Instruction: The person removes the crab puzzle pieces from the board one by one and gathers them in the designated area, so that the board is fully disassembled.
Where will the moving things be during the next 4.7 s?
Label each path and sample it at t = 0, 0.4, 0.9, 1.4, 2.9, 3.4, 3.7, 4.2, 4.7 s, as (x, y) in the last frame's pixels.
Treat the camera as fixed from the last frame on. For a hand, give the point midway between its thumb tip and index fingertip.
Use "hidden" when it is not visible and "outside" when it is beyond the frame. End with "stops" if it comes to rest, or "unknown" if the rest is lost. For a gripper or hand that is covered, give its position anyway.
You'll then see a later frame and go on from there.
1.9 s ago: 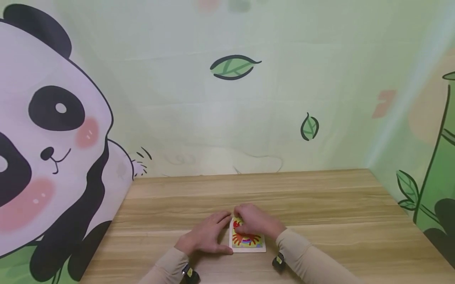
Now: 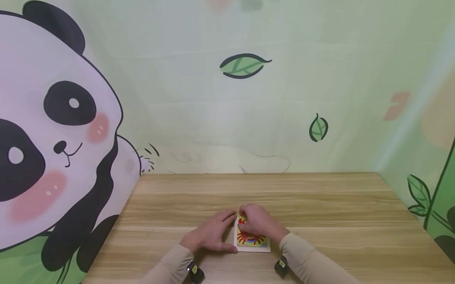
yellow puzzle piece with red crab claw: (242, 220) (243, 219) (247, 215) (253, 213) (272, 211) (278, 212) (281, 214) (285, 216) (287, 218)
right hand: (237, 216) (237, 214) (240, 211) (245, 210) (263, 208) (268, 209) (271, 210) (275, 212) (277, 213)

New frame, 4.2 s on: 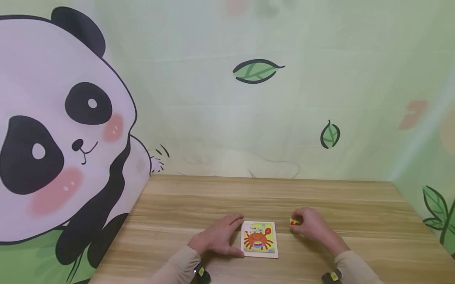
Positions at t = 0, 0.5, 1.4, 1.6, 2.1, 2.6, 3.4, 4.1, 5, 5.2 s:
right hand: (284, 218) (285, 219) (287, 220) (287, 220) (279, 214) (265, 211) (256, 214) (253, 218) stops

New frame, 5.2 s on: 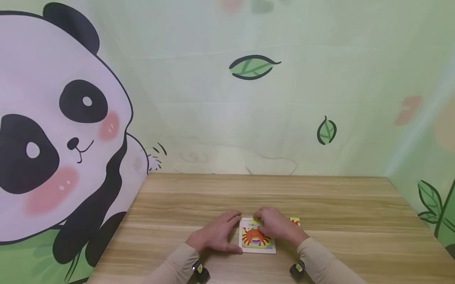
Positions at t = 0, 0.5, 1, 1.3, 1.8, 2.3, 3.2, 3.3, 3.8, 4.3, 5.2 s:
yellow puzzle piece with crab eyes: (255, 223) (256, 223) (256, 223) (257, 223) (257, 220) (256, 219) (268, 214) (269, 213) (278, 210) (287, 211) (301, 213)
right hand: (250, 217) (250, 217) (250, 217) (251, 216) (251, 215) (251, 214) (262, 209) (263, 208) (271, 206) (280, 206) (292, 208)

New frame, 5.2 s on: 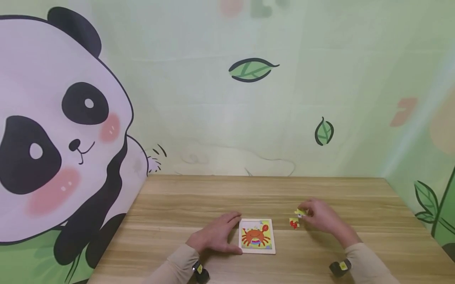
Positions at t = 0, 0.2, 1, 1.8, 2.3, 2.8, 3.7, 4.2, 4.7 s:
yellow puzzle piece with crab eyes: (300, 214) (303, 215) (307, 221) (307, 222) (307, 223) (307, 223) hidden hidden hidden
right hand: (291, 208) (294, 210) (299, 216) (298, 218) (300, 218) (300, 217) (292, 212) (281, 211) (271, 213)

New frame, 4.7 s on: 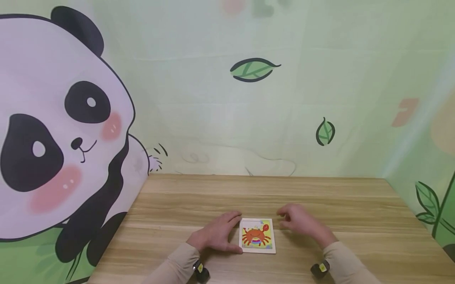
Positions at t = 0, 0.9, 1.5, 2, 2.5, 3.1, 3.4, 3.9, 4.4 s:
right hand: (272, 213) (261, 216) (259, 217) stops

